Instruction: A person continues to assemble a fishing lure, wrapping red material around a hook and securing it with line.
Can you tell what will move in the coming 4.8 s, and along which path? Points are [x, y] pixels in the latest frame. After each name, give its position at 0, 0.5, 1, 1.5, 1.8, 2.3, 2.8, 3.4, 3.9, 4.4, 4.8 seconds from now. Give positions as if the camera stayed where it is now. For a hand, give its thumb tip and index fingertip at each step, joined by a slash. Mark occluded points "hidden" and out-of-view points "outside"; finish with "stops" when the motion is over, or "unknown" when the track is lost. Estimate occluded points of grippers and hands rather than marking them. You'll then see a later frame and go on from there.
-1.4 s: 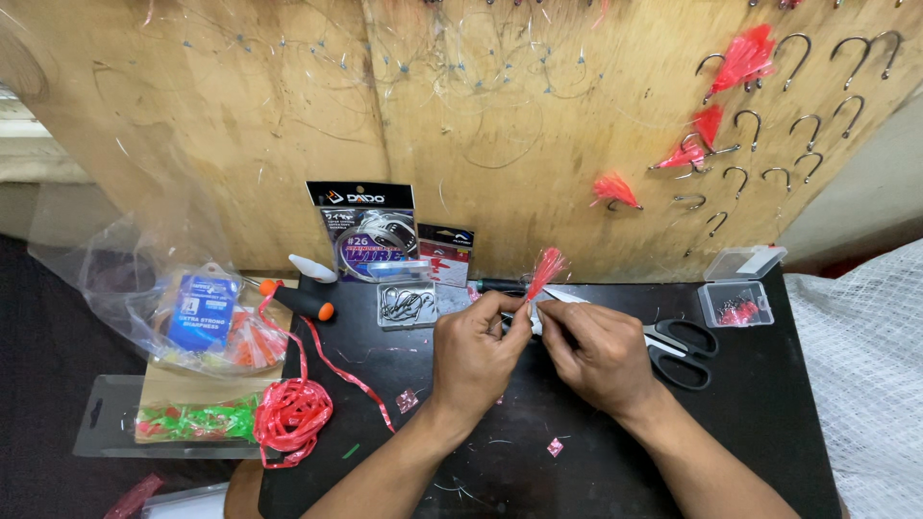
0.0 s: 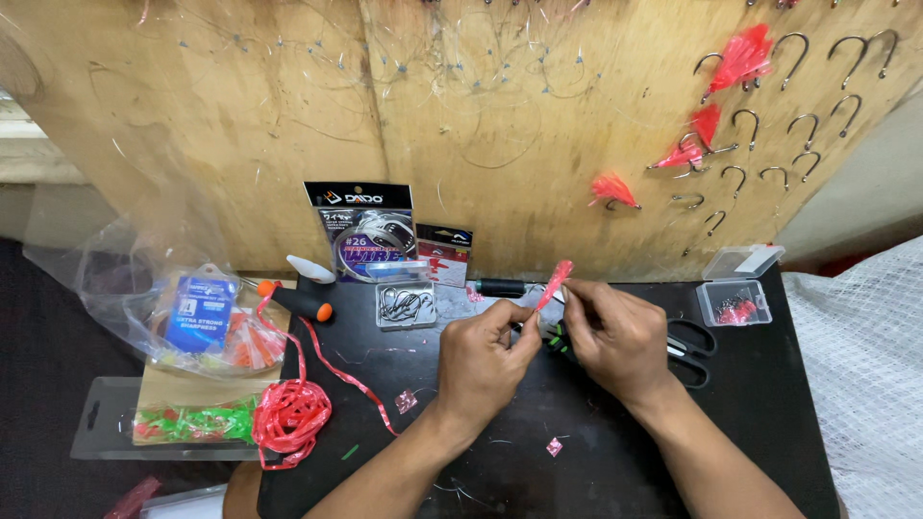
red tassel fishing lure: [552, 285] [548, 275] [545, 273] [543, 272] [544, 272] [549, 277] [553, 282] [542, 269] stops
right hand: [567, 291]/[564, 291] [574, 293]/[572, 289] [541, 311]/[539, 309] [544, 311]/[541, 307] [541, 310]/[538, 308] [541, 311]/[537, 307] [560, 293]/[558, 290] [559, 298]/[556, 297] [541, 313]/[536, 311] stops

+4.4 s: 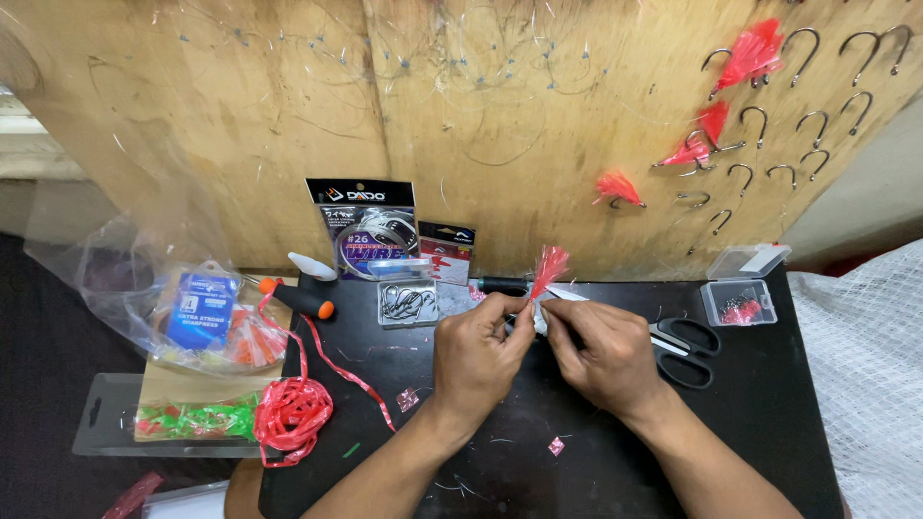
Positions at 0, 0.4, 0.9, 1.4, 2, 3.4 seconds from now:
right hand: [545, 311]/[540, 309] [545, 312]/[540, 310] [544, 313]/[539, 311] [543, 314]/[539, 312] [562, 296]/[557, 295] [575, 305]/[574, 302]

